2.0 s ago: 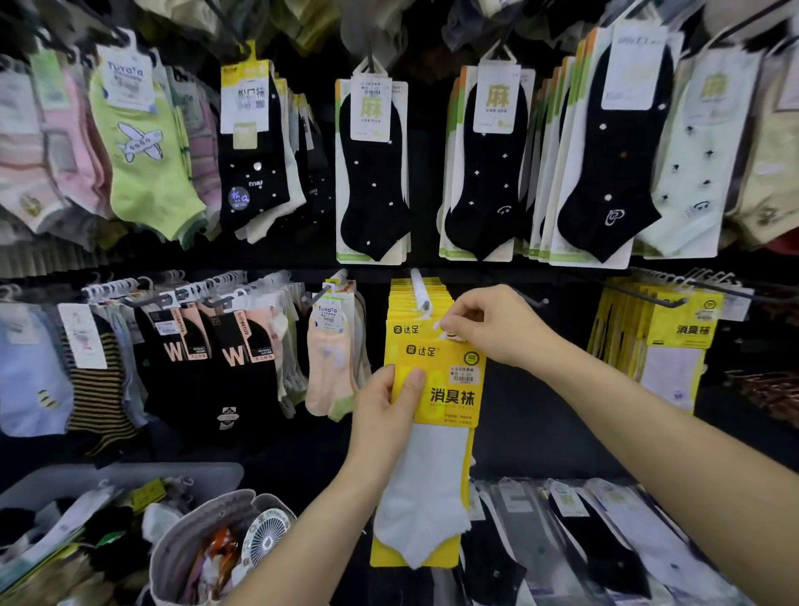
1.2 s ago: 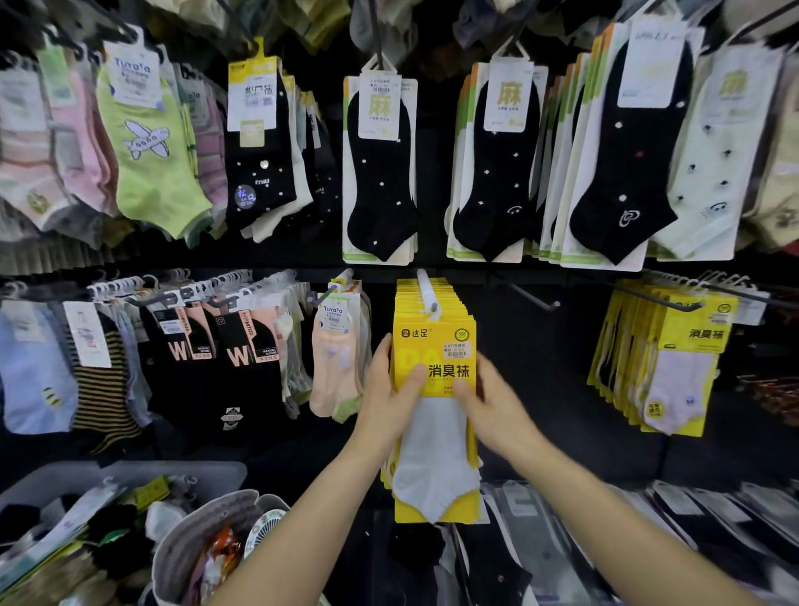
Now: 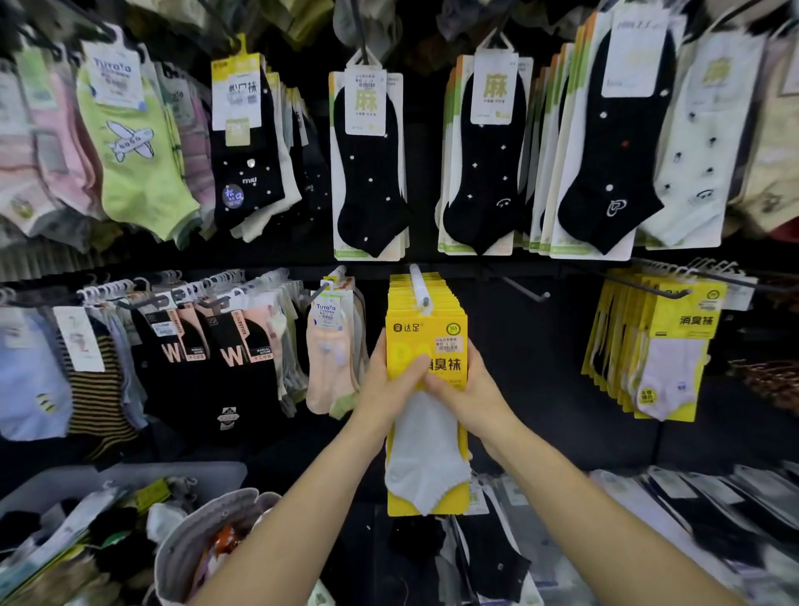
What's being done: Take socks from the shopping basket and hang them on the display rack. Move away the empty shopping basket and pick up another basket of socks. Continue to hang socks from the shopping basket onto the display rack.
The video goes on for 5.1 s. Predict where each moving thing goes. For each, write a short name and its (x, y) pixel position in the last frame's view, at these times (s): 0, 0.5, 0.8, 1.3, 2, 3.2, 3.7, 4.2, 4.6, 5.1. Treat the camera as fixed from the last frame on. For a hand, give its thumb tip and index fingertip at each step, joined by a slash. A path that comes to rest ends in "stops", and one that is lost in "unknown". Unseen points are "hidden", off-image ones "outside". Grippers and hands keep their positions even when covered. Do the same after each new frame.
left hand: (426, 359)/(414, 335) (415, 533)/(359, 499) outside outside outside outside outside outside outside outside
right hand: (421, 376)/(436, 341) (475, 541)/(498, 485) outside outside outside outside outside outside outside outside

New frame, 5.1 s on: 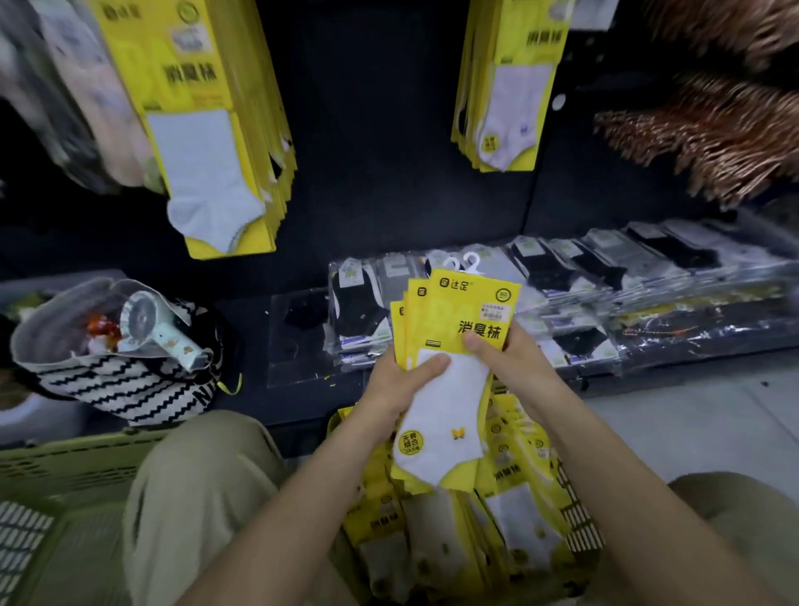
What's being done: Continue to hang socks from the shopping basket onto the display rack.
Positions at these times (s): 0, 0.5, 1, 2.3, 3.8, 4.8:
white butterfly socks on yellow card: (452, 379) (401, 289) (380, 136) (357, 120) (335, 233) (348, 231)
white butterfly socks on yellow card: hidden (335, 293) (249, 165) (292, 174) (292, 208) (291, 212)
left hand: (452, 355)/(437, 338) (348, 226)/(347, 226) (214, 89)/(209, 77) (277, 99)/(273, 98) (329, 158)/(302, 133) (324, 152)/(302, 130)
right hand: (461, 322)/(469, 314) (410, 204)/(406, 201) (379, 31)/(382, 10) outside (354, 42)/(365, 37) (364, 83)/(382, 82)

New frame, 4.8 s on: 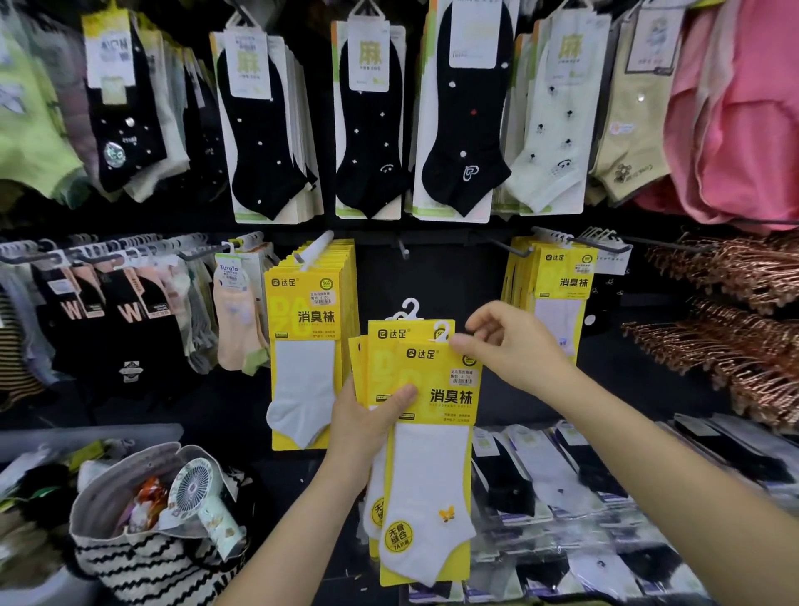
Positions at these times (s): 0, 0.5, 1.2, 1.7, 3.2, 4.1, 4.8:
white butterfly socks on yellow card: (428, 460) (452, 378) (428, 352) (405, 274) hidden hidden hidden
white butterfly socks on yellow card: (381, 437) (339, 400) (359, 389) (415, 393) (405, 274) hidden hidden
pale pink socks on yellow card: hidden hidden hidden (362, 414) (422, 388) (407, 333) (403, 275)
grey socks with red motif on yellow card: hidden hidden hidden hidden (362, 398) (346, 376) (400, 391)
left hand: (414, 390)/(393, 364) (322, 347)/(317, 330) (351, 329)/(347, 318) (375, 328)/(375, 320) (361, 318)/(367, 314) (329, 305)/(336, 297) (391, 336)/(380, 325)
right hand: (448, 340)/(461, 339) (461, 285)/(455, 288) (428, 266)/(426, 265) (422, 294)/(426, 295) (437, 292)/(436, 299) (418, 273)/(434, 277) (425, 284)/(425, 285)

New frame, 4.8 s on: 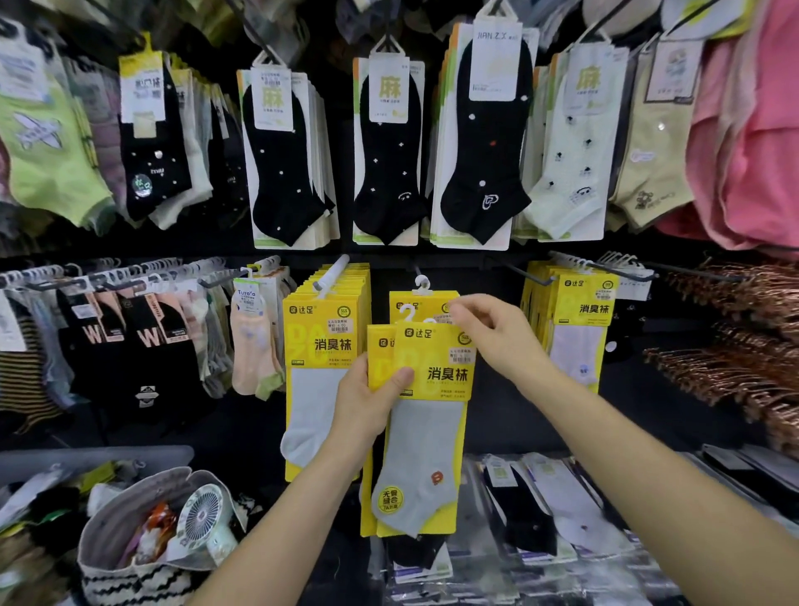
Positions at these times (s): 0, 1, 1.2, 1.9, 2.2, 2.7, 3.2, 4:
grey socks with red motif on yellow card: (422, 427) (436, 384) (421, 365) (421, 302) (421, 302) (421, 302) hidden hidden
black socks on yellow card: hidden (353, 416) (336, 417) (407, 418) (427, 418) (428, 431) (426, 384) (436, 362)
grey socks with red motif on yellow card: hidden hidden hidden hidden hidden hidden (359, 410) (391, 423)
left hand: (410, 366)/(398, 354) (325, 345)/(333, 335) (314, 343)/(322, 331) (390, 340)/(392, 337) (420, 361)/(408, 348) (428, 378)/(417, 364) (334, 343)/(340, 344) (373, 350)/(380, 348)
right hand: (445, 313)/(444, 314) (443, 272)/(439, 281) (434, 271)/(433, 282) (414, 309)/(440, 313) (439, 319)/(456, 320) (442, 315)/(444, 319) (433, 269)/(430, 273) (429, 268)/(428, 278)

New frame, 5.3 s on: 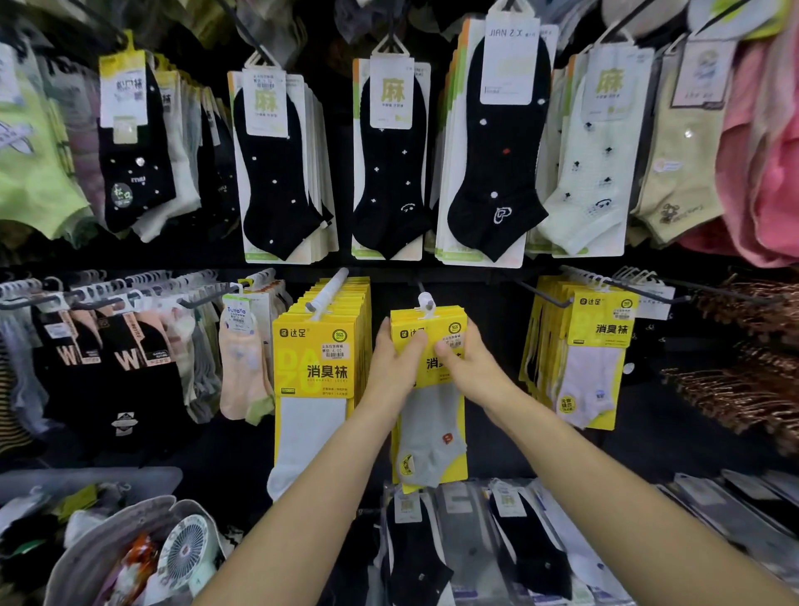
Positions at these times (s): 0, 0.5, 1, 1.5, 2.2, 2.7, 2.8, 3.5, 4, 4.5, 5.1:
grey socks with red motif on yellow card: (429, 400) (427, 396) (415, 373) (415, 373) (415, 373) (415, 373) (415, 373) (415, 373) (415, 373) (415, 373) hidden
cream socks with green motif on yellow card: hidden hidden outside outside outside outside outside outside (482, 515) (481, 466) (432, 397)
heather grey socks on yellow card: hidden hidden hidden hidden hidden hidden hidden (467, 536) (421, 520) (395, 495) (361, 461)
left hand: (421, 333)/(405, 316) (421, 347)/(392, 329) outside/(430, 588) outside outside outside outside (509, 570)/(483, 542) (452, 461)/(436, 443) (379, 422)/(369, 407) (351, 392)/(342, 372)
right hand: (434, 342)/(443, 317) (437, 352)/(437, 331) outside/(504, 566) outside outside outside outside (522, 555)/(532, 550) (509, 380)/(506, 389) (487, 328)/(482, 341) (444, 293)/(438, 304)

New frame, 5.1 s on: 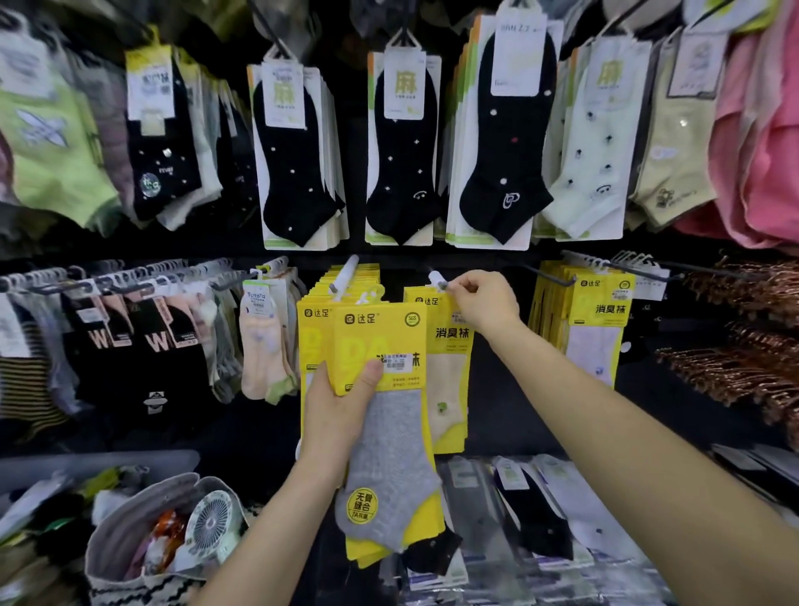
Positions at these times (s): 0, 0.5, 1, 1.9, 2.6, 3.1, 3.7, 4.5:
cream socks with green motif on yellow card: (446, 371) (446, 299) hidden hidden hidden hidden hidden hidden
heather grey socks on yellow card: (387, 425) (451, 435) (446, 408) (457, 351) hidden hidden hidden hidden
lilac socks with blue motif on yellow card: hidden hidden (385, 433) (421, 426) (457, 394) (452, 364) hidden hidden
pale blue socks with round sticker on yellow card: hidden hidden hidden hidden (378, 419) (406, 419) (463, 398) (448, 371)
left hand: (377, 362)/(366, 347) (419, 362)/(412, 349) (369, 358)/(373, 347) (402, 348)/(400, 341) (342, 344)/(341, 330) (376, 342)/(376, 328) (365, 334)/(366, 325) (363, 334)/(366, 323)
right hand: (455, 275)/(450, 286) (462, 325)/(476, 331) (483, 310)/(483, 313) (426, 334)/(448, 342) (464, 310)/(465, 311) (454, 307)/(466, 315) (482, 310)/(479, 315) (456, 312)/(469, 314)

